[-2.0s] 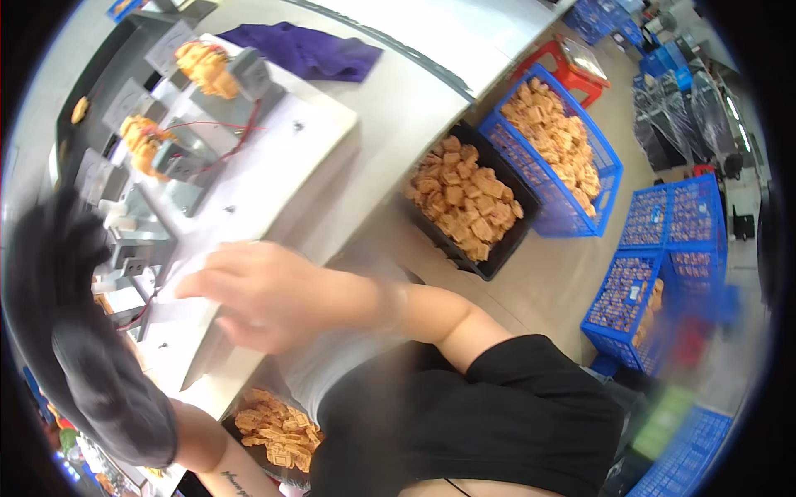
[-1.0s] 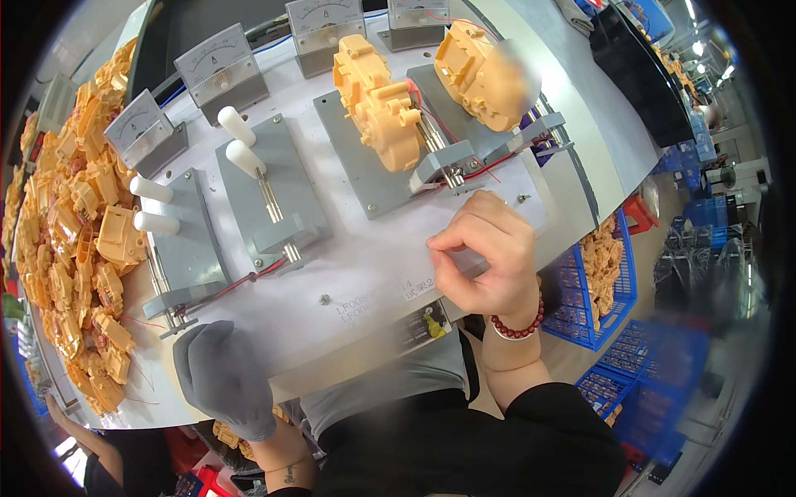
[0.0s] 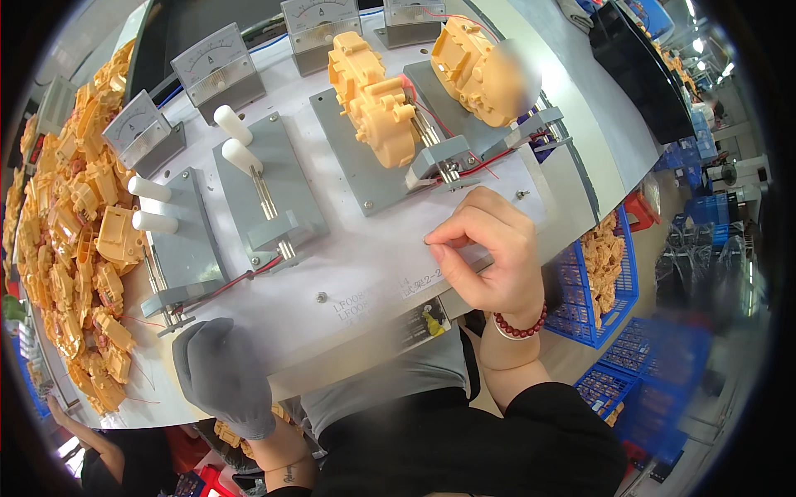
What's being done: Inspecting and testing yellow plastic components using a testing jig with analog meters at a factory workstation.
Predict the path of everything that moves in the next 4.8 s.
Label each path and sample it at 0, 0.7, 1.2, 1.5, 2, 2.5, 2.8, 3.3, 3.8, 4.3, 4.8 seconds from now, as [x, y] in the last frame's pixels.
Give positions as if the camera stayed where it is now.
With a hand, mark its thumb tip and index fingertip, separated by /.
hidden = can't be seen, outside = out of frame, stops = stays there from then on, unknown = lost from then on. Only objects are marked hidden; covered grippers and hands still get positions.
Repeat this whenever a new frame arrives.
yellow plastic gearbox: [372, 101] [372, 101] [372, 101] [372, 101] [372, 101] [372, 101] [358, 84] [315, 20] [199, 26] outside outside
left hand: [235, 334]/[222, 327] [224, 334]/[223, 328] [236, 335]/[223, 326] [235, 333]/[223, 326] [193, 378]/[176, 366] [387, 88]/[362, 61] [411, 117]/[378, 91] outside outside [229, 398]/[205, 374] [205, 344]/[209, 336]
right hand: [444, 245]/[447, 242] [442, 244]/[444, 240] [434, 238]/[438, 231] [433, 238]/[437, 231] [429, 232]/[475, 157] [423, 247]/[437, 177] [429, 261]/[440, 179] [440, 271]/[442, 207] [518, 213]/[527, 202] [509, 193]/[516, 196] [509, 199]/[515, 200]

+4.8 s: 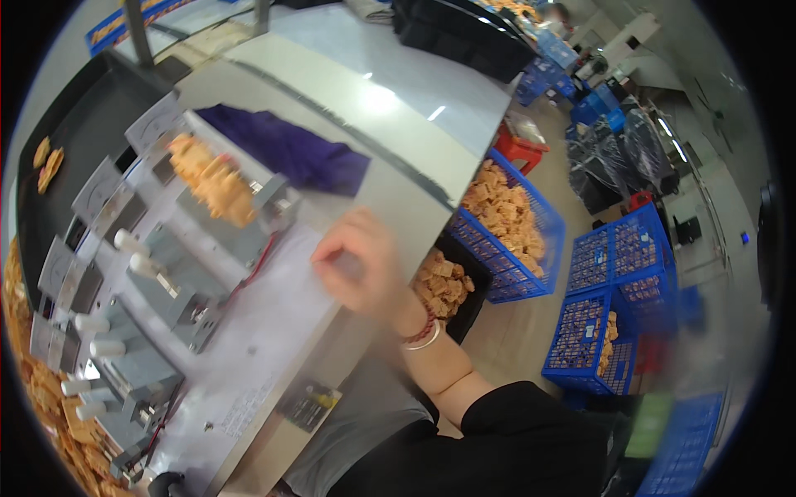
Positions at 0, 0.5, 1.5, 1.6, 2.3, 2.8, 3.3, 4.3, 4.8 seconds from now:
yellow plastic gearbox: [213, 180] [213, 180] [213, 180] [213, 180] [213, 180] [213, 180] [213, 180] [213, 180] [232, 186]
left hand: [165, 481]/[171, 474] [170, 483]/[172, 475] [176, 470]/[173, 464] [178, 469]/[175, 464] [185, 470]/[179, 465] [187, 470]/[180, 466] [189, 472]/[180, 464] [186, 487]/[177, 480] [213, 184]/[258, 145]
right hand: [322, 261]/[325, 261] [321, 256]/[325, 251] [318, 260]/[322, 252] [321, 261]/[327, 254] [329, 260]/[334, 257] [332, 263]/[336, 256] [334, 257]/[334, 253] [327, 259]/[329, 243] [306, 256]/[309, 225]

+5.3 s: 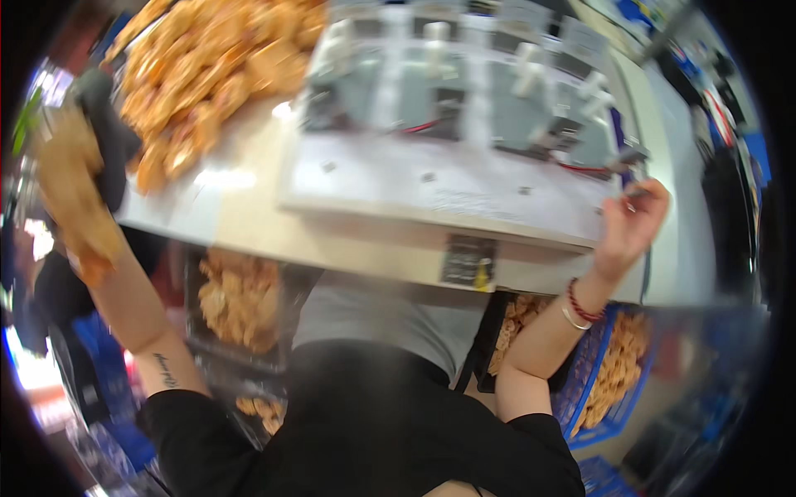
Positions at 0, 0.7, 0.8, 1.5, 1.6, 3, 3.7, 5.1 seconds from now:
yellow plastic gearbox: [75, 193] [273, 207] hidden hidden hidden hidden hidden hidden
yellow plastic gearbox: hidden hidden hidden hidden hidden [210, 120] [290, 33] [312, 57]
left hand: [156, 172]/[178, 129] [252, 202]/[262, 198] [261, 180]/[268, 175] [220, 274]/[217, 268] [208, 274]/[204, 268] [203, 109]/[218, 83] [308, 44]/[315, 23] [155, 171]/[187, 142]
right hand: [608, 197]/[641, 179] [649, 157]/[661, 138] [649, 146]/[660, 125] [647, 158]/[674, 147] [648, 161]/[676, 154] [305, 186]/[310, 107] [313, 211]/[293, 147] [433, 205]/[453, 142]

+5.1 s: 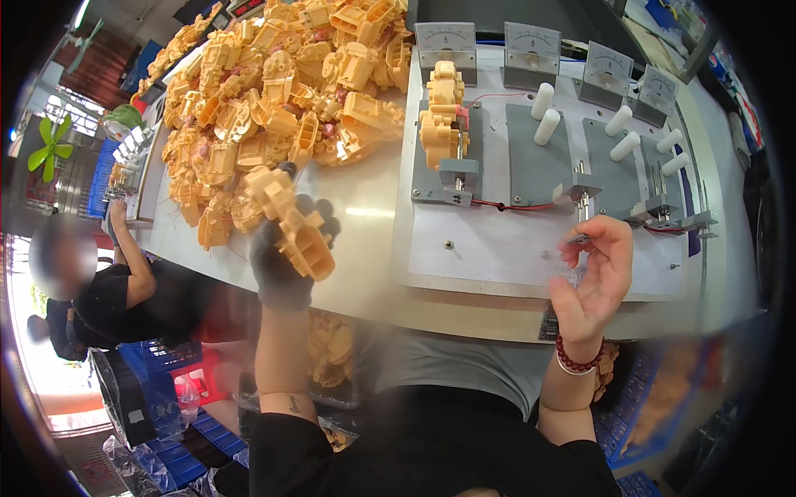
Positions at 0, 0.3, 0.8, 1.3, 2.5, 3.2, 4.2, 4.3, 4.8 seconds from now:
yellow plastic gearbox: [290, 224] [318, 205] [529, 44] [517, 35] [549, 130] stops
yellow plastic gearbox: hidden hidden hidden hidden hidden [224, 224] [233, 251] [261, 246] [606, 144]
left hand: [254, 222]/[289, 192] [298, 179]/[324, 123] [510, 57]/[539, 22] [465, 24]/outside [407, 163]/[432, 105] [228, 234]/[215, 236] [191, 278]/[154, 223] [199, 258]/[159, 167] [619, 114]/[619, 110]
right hand: [557, 280]/[580, 225] [548, 279]/[573, 230] [541, 280]/[560, 228] [540, 284]/[559, 233] [588, 267]/[630, 204] [669, 238]/[678, 202] [636, 250]/[657, 220] [630, 253]/[651, 226] [623, 256]/[646, 230]

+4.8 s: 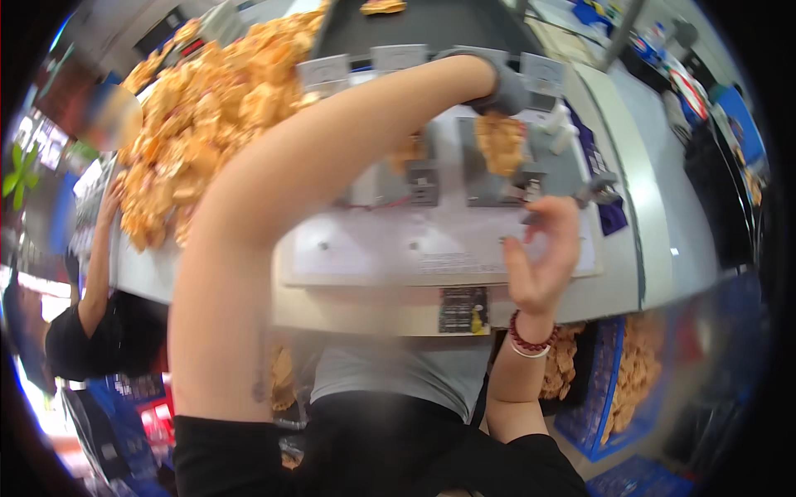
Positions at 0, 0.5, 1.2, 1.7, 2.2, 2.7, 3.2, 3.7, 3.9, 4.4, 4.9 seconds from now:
yellow plastic gearbox: hidden hidden [203, 244] [185, 260] [207, 284] [218, 296] [219, 297] [223, 291] [240, 228] [364, 109] [567, 91]
left hand: [507, 109]/[511, 107] [216, 185]/[200, 164] [211, 251]/[189, 244] [186, 265]/[184, 247] [212, 293]/[189, 267] [220, 311]/[201, 282] [206, 307]/[207, 283] [208, 299]/[213, 277] [222, 243]/[229, 200] [378, 120]/[364, 59] [563, 112]/[588, 93]
right hand: [512, 238]/[532, 208] [624, 247]/[649, 215] [626, 195]/[635, 179] [627, 208]/[632, 199] [619, 209]/[626, 191] [605, 212]/[615, 186] [607, 209]/[617, 185] [611, 216]/[623, 186] [606, 229]/[625, 200] [581, 243]/[604, 213] [574, 241]/[596, 214]

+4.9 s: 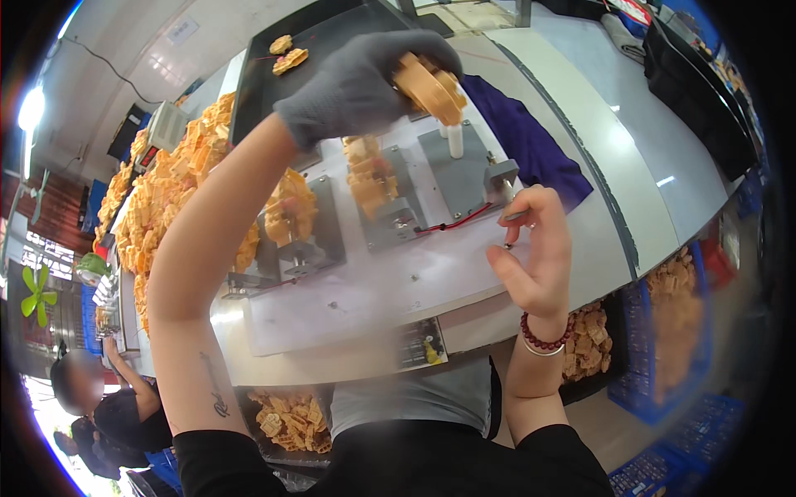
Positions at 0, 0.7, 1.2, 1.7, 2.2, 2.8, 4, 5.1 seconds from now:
yellow plastic gearbox: [430, 87] [465, 137] stops
left hand: [433, 114]/[451, 77] [345, 320]/[349, 302] [282, 321]/[274, 328] [361, 309]/[347, 315] [360, 309]/[346, 321] [337, 303]/[331, 299] [340, 312]/[337, 303] [343, 313]/[339, 304]
right hand: [496, 250]/[511, 211] [516, 250]/[524, 235] [518, 254]/[527, 256] [435, 283]/[436, 281] [453, 290]/[452, 287] [425, 282]/[434, 276] stops

